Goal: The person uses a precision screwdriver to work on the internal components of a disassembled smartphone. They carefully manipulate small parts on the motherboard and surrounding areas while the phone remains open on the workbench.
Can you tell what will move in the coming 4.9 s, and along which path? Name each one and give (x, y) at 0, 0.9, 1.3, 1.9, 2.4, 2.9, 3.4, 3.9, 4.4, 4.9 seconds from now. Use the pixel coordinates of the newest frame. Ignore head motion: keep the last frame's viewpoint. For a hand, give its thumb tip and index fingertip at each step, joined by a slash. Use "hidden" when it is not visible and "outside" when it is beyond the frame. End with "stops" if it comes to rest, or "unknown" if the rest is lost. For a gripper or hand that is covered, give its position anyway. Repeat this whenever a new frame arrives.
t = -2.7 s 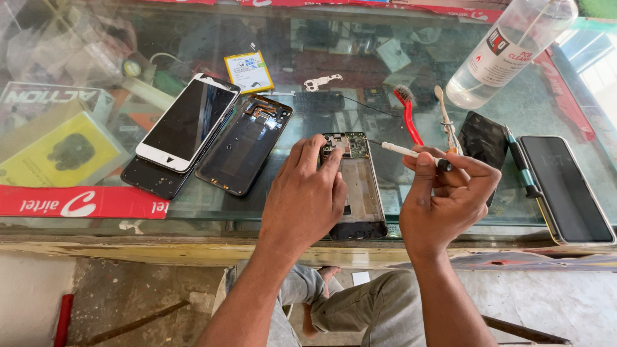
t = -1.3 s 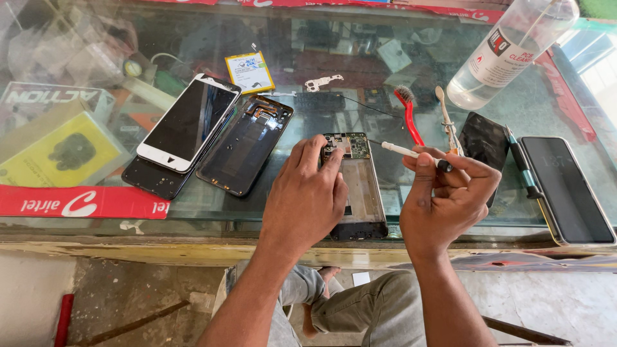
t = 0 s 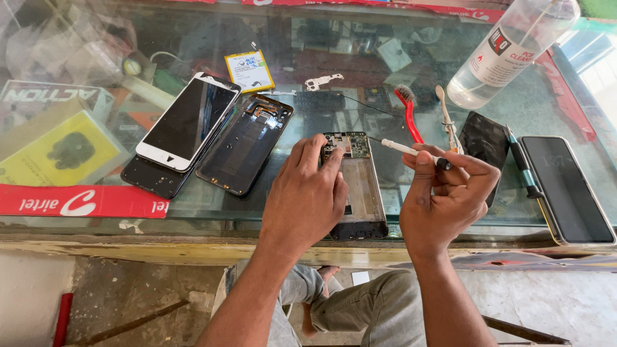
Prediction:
white precision screwdriver with black cap: (410, 150) (408, 150) (408, 151) (405, 150) (405, 149) (403, 144) (383, 107) (384, 98) (381, 100) (381, 102)
right hand: (423, 150)/(449, 162) (421, 150)/(450, 158) (420, 149)/(448, 162) (418, 147)/(443, 158) (419, 144)/(446, 154) (418, 136)/(443, 142) (388, 101)/(409, 78) (374, 93)/(407, 66) (368, 98)/(399, 69) (376, 110)/(392, 66)

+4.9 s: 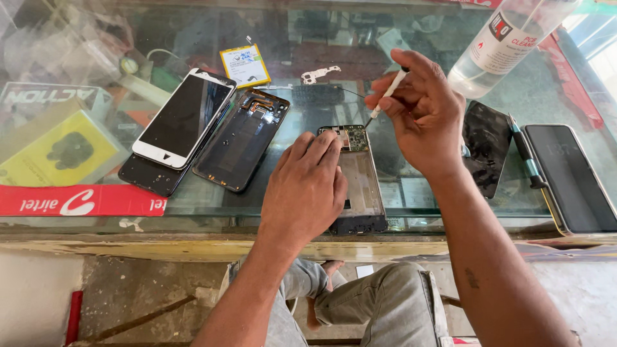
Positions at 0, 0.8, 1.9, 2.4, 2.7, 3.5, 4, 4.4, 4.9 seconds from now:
white precision screwdriver with black cap: (388, 94) (394, 97) (373, 96) (386, 89) (381, 98) (383, 96) (392, 100) (447, 138) (436, 139)
left hand: (337, 172)/(337, 143) (336, 172)/(336, 144) (336, 173)/(335, 145) (335, 174)/(334, 146) (334, 175)/(333, 145) (336, 173)/(335, 143) (334, 174)/(334, 146) (334, 169)/(324, 130) (336, 168)/(341, 141)
right hand: (382, 103)/(399, 57) (373, 100)/(400, 51) (366, 101)/(368, 55) (372, 97)/(393, 44) (371, 110)/(383, 62) (376, 100)/(392, 57) (382, 103)/(414, 69) (434, 130)/(486, 117) (421, 132)/(470, 113)

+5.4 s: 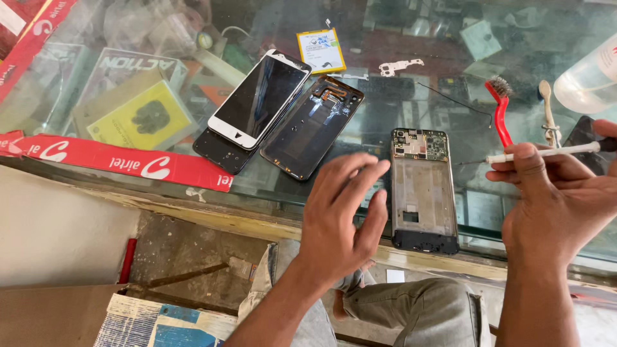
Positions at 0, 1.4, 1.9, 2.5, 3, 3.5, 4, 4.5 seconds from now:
white precision screwdriver with black cap: (540, 153) (538, 152) (534, 153) (553, 153) (544, 156) (540, 156) (519, 150) (517, 148)
left hand: (381, 195)/(382, 163) (404, 152)/(400, 151) (413, 125)/(414, 122) (425, 132)/(424, 130) (406, 131)/(405, 130) (413, 141)/(414, 142) (423, 152)/(436, 143) (423, 141)/(434, 115)
right hand: (524, 146)/(587, 125) (539, 140)/(591, 134) (531, 144)/(587, 135) (548, 146)/(613, 144) (540, 154)/(599, 151) (535, 151)/(596, 146) (515, 145)/(566, 138) (524, 142)/(567, 136)

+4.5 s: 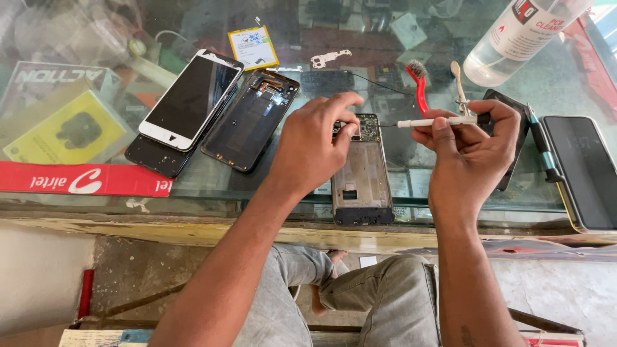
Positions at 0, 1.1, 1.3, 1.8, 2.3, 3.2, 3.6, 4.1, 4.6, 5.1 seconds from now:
white precision screwdriver with black cap: (436, 121) (434, 125) (437, 126) (445, 132) (444, 132) (443, 131) (443, 131) (459, 115) (436, 97) (427, 96)
left hand: (354, 125)/(359, 99) (336, 162)/(338, 149) stops
right hand: (440, 115)/(473, 105) (436, 118)/(464, 106) (444, 118)/(477, 107) (455, 122)/(488, 109) (454, 121)/(485, 109) (454, 120)/(482, 110) (453, 121)/(484, 111) (468, 110)/(516, 105) (436, 95)/(482, 61) (425, 95)/(466, 63)

